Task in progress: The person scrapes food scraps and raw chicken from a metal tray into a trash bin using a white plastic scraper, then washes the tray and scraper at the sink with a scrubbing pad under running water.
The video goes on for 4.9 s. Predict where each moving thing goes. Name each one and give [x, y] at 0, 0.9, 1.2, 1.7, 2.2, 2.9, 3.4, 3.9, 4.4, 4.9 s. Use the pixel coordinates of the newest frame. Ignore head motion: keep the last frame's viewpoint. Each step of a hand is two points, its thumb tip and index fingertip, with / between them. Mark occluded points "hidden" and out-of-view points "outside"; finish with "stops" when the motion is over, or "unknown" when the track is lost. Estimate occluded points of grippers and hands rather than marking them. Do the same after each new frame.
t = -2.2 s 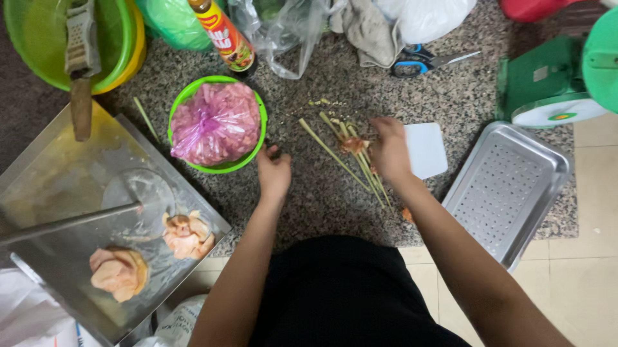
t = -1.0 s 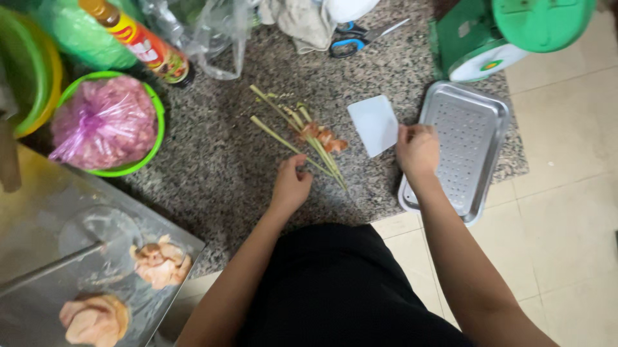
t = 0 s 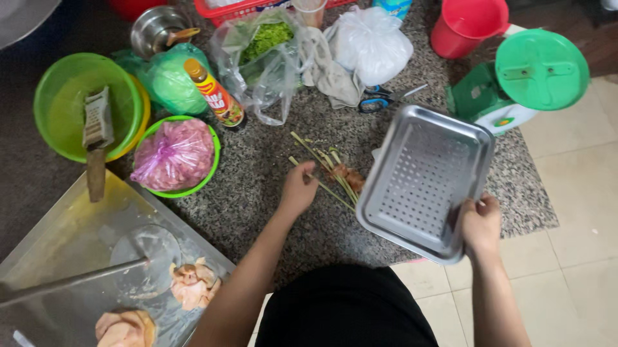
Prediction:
white plastic scraper: [377, 154] [377, 154] [377, 154] [377, 154] [377, 154] [377, 154] [377, 154] [376, 153] [335, 158] [276, 112]
perforated steel tray: [425, 183] [362, 134] [363, 135] [352, 138] [468, 189] [601, 92] [517, 76] [456, 65] stops
clear plastic bag of lettuce: [261, 46] [259, 14] outside [358, 136] [438, 204] [551, 97] [473, 64] stops
bunch of lemongrass scraps and peels: [335, 173] [335, 173] [335, 173] [335, 173] [335, 173] [335, 173] [335, 173] [335, 173] [301, 163] [318, 172]
left hand: [315, 178]/[313, 163] [249, 14]/[250, 11] outside [371, 140]/[371, 138] [404, 242]/[416, 199] [375, 198]/[370, 178] [322, 202]/[305, 191] [307, 180]/[291, 172] [309, 177]/[286, 170] [309, 183]/[285, 180]
right hand: [469, 200]/[471, 194] [381, 160]/[390, 154] [380, 158]/[390, 150] [373, 166]/[380, 153] [475, 239]/[470, 231] [581, 118]/[575, 118] [394, 167]/[403, 163] [374, 167]/[404, 145] [343, 161]/[350, 148] [296, 110]/[283, 109]

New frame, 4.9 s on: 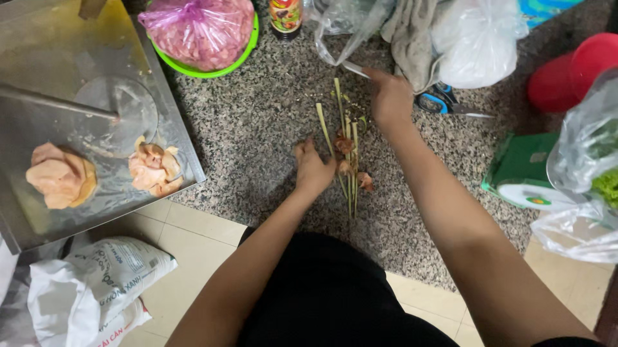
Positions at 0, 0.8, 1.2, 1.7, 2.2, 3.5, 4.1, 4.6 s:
white plastic scraper: [357, 70] [315, 84] [332, 158] [352, 122] [417, 177] [402, 137] [327, 122] [350, 177]
bunch of lemongrass scraps and peels: [347, 154] [347, 154] [354, 197] [348, 190] [346, 193] [282, 166] [269, 188] [294, 185]
left hand: [331, 161]/[307, 139] [312, 186]/[283, 166] [303, 198]/[275, 180] [305, 206]/[283, 186] [340, 203]/[319, 179] [284, 175]/[278, 164] [272, 204]/[263, 189] [292, 197]/[290, 188]
right hand: [379, 83]/[365, 70] [341, 96]/[321, 89] [347, 166]/[332, 167] [375, 146]/[355, 134] [426, 193]/[431, 182] [406, 177]/[406, 158] [349, 144]/[330, 138] [376, 202]/[358, 196]

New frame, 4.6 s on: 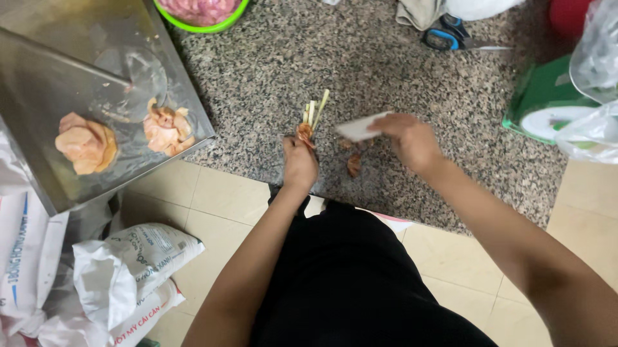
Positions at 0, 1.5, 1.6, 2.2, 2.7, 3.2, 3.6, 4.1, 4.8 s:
white plastic scraper: [364, 126] [367, 148] [363, 148] [418, 174] [578, 250] outside outside outside [499, 237]
bunch of lemongrass scraps and peels: [307, 128] [351, 117] [348, 117] [415, 140] [591, 213] [559, 190] [539, 207] [539, 207] hidden
left hand: [307, 146]/[304, 138] [365, 136]/[360, 121] [362, 135]/[357, 121] [427, 164]/[425, 148] [603, 245]/[610, 229] [576, 208]/[571, 190] [566, 197]/[551, 199] [569, 182]/[557, 187] [387, 244]/[388, 234]
right hand: [392, 133]/[373, 128] [367, 158]/[368, 144] [362, 159]/[364, 145] [413, 185]/[409, 172] [568, 257]/[564, 243] outside outside outside [514, 243]/[504, 232]

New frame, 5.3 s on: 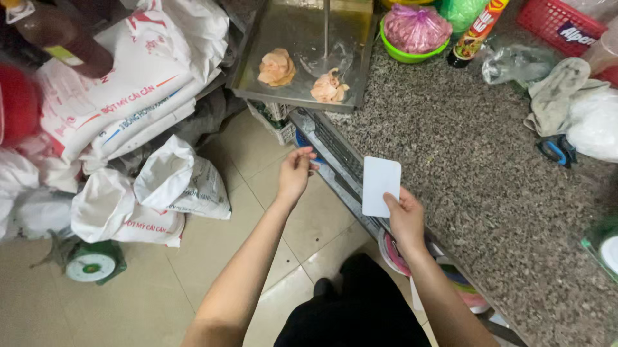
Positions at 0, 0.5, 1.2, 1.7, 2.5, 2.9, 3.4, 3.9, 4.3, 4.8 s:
white plastic scraper: [381, 187] [360, 83] [322, 44] [309, 47] [312, 38] [346, 14] [338, 37] [326, 25] [380, 35] [347, 2]
long-handled metal disc press: [325, 55] [325, 55] [338, 12] [339, 19] [334, 17] [324, 18] [324, 8] [328, 4] [352, 11] [334, 26]
pile of raw chicken pieces: [329, 88] [329, 88] [301, 42] [287, 29] outside stops
left hand: [306, 156]/[311, 151] [320, 17]/outside outside outside outside outside outside outside outside outside
right hand: [386, 195]/[384, 185] [362, 89]/[362, 82] [305, 52]/[320, 47] [303, 51]/[317, 48] [312, 52]/[315, 49] [354, 26]/[350, 16] [335, 49]/[335, 36] [328, 36]/[332, 32] [373, 43]/[382, 38] [345, 6]/outside

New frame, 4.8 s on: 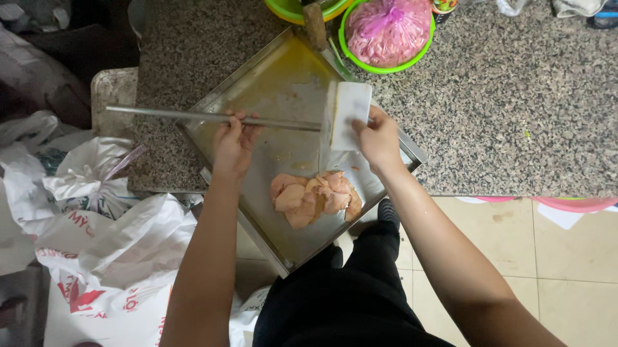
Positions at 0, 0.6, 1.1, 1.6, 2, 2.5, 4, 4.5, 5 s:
white plastic scraper: [351, 116] [344, 96] [334, 145] [352, 147] [366, 90] [353, 128] [380, 229] [542, 230] outside
long-handled metal disc press: [325, 127] [325, 111] [316, 107] [320, 108] [326, 114] [328, 97] [331, 132] [452, 182] outside
left hand: [233, 118]/[233, 113] [234, 110]/[234, 107] [233, 108]/[239, 107] [231, 100]/[238, 101] [235, 100]/[240, 100] [234, 106]/[244, 104] [241, 121]/[237, 116] [378, 163]/[368, 158] outside
right hand: [354, 122]/[350, 109] [346, 117]/[342, 100] [341, 155]/[340, 150] [374, 156]/[356, 152] [374, 105]/[372, 90] [363, 148]/[361, 133] [398, 250]/[366, 231] [564, 246]/[549, 225] outside

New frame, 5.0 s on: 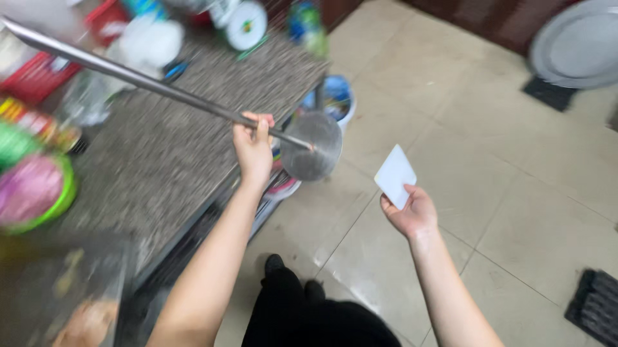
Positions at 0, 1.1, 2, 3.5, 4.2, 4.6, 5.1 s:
white plastic scraper: [395, 176] [576, 97] outside outside [414, 12] [354, 105] [227, 197]
long-handled metal disc press: [311, 147] [518, 56] outside hidden hidden hidden hidden
left hand: [265, 120]/[258, 117] [507, 25]/[502, 19] outside outside [386, 105]/[380, 103] [358, 166]/[353, 164] [291, 274]/[287, 276]
right hand: [406, 184]/[400, 171] [580, 106]/[576, 100] outside outside [423, 4]/[414, 11] [359, 94]/[356, 105] [228, 184]/[227, 195]

